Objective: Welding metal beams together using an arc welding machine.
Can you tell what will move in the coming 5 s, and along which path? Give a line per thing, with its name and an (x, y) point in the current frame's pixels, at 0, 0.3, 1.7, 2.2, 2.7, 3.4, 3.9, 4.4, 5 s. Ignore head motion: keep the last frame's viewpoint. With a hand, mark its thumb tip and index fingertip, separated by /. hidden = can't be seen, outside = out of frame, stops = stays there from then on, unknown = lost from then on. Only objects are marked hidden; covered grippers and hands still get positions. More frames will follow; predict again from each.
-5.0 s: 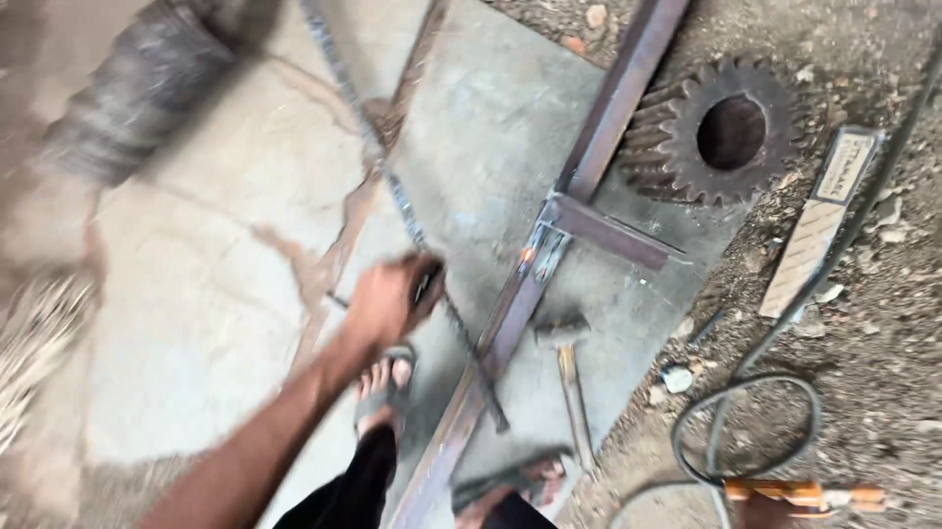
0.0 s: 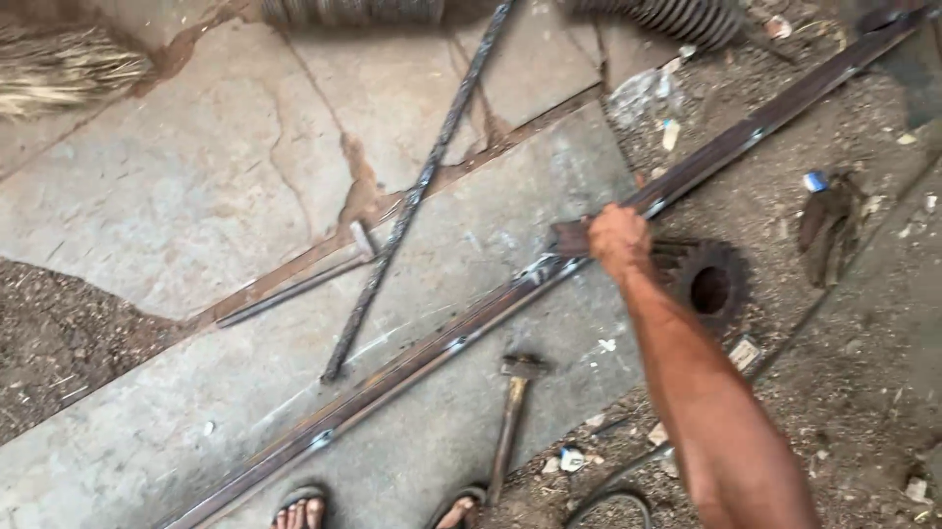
long steel beam with welded angle stub and rebar: (548, 270) (575, 272) (547, 258) (550, 262) (544, 248) (353, 364) (554, 289) (559, 284) (573, 277)
heavy rusty gear: (699, 288) (699, 288) (699, 288) (699, 288) (699, 288) (699, 288) (699, 288) (660, 312) (659, 286)
right hand: (584, 217)/(604, 226) (618, 255)/(627, 276) (603, 236)/(610, 240) (568, 212)/(582, 224) (543, 203)/(547, 203) (419, 194)/(422, 178) (584, 246)/(584, 253) (686, 304)/(711, 317) (672, 281)/(685, 271)

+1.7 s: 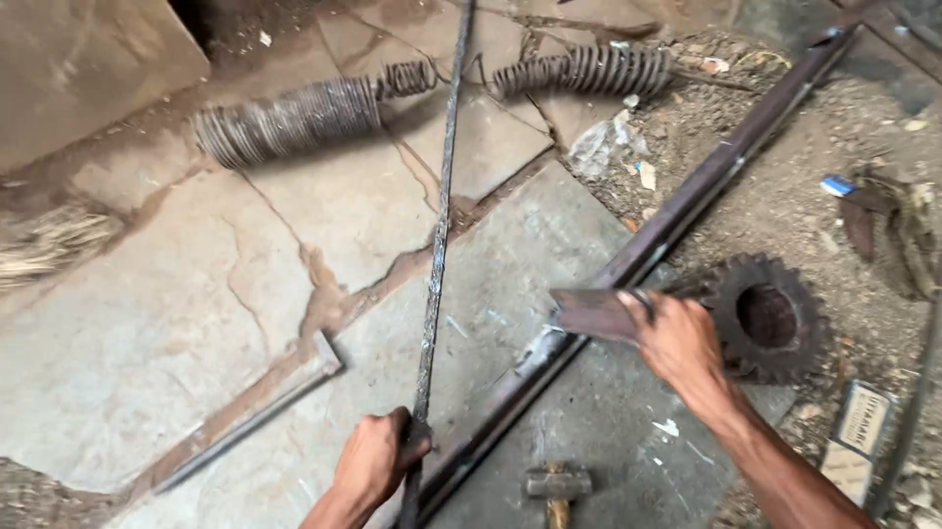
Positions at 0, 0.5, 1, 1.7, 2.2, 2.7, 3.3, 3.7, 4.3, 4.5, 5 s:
long steel beam with welded angle stub and rebar: (556, 341) (562, 346) (547, 327) outside (581, 385) (582, 377) (599, 361) (605, 364) (610, 355) (590, 350) (599, 339)
heavy rusty gear: (758, 320) (758, 320) (758, 320) (758, 320) (758, 320) (747, 390) (729, 351) (732, 354) (798, 360) stops
left hand: (426, 442)/(406, 435) (432, 462)/(417, 447) outside/(378, 517) (392, 471)/(392, 435) (602, 362)/(601, 313) (605, 340)/(595, 313) (616, 331)/(615, 306) (625, 342)/(615, 294) (642, 354)/(627, 308) (618, 325)/(600, 300) (606, 287)/(599, 261)
right hand: (626, 294)/(639, 299) (566, 270)/(591, 283) (531, 268)/(538, 267) (382, 293)/(385, 275) (607, 317)/(610, 326) (780, 371)/(824, 383) (743, 341)/(757, 324) (734, 337)/(783, 303) outside outside (753, 459)/(790, 441)

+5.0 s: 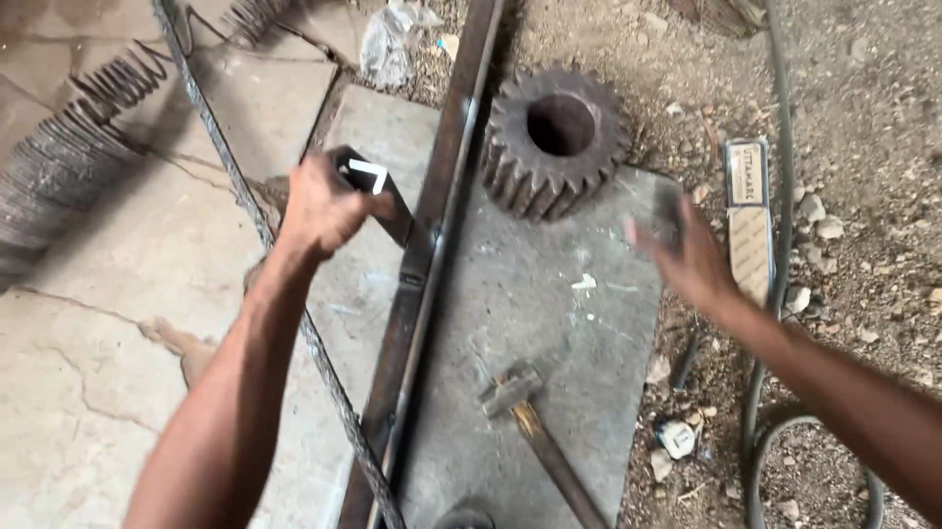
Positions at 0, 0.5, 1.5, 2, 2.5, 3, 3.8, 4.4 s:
long steel beam with welded angle stub and rebar: (424, 250) (426, 239) (464, 282) (433, 289) (434, 287) (427, 294) (413, 281) (419, 280)
heavy rusty gear: (555, 140) (538, 150) (531, 230) stops
hammer with wooden handle: (542, 444) (542, 444) (542, 444) (542, 444) (542, 444) (517, 440) (446, 368) (514, 369)
short dark metal rod: (686, 360) (686, 360) (719, 386) (467, 288) (458, 283) stops
left hand: (383, 202)/(365, 181) (391, 208)/(375, 189) (413, 239)/(406, 208) (406, 246)/(385, 205) (407, 246)/(388, 209) (400, 254)/(380, 202) (392, 240)/(391, 231) (399, 241)/(393, 225)
right hand: (630, 235)/(658, 189) (548, 171)/(619, 168) (717, 411)/(729, 412) (462, 299)/(471, 285) (523, 405)/(546, 382) (505, 445)/(519, 411) (435, 352)/(478, 330) (534, 347)/(538, 358)

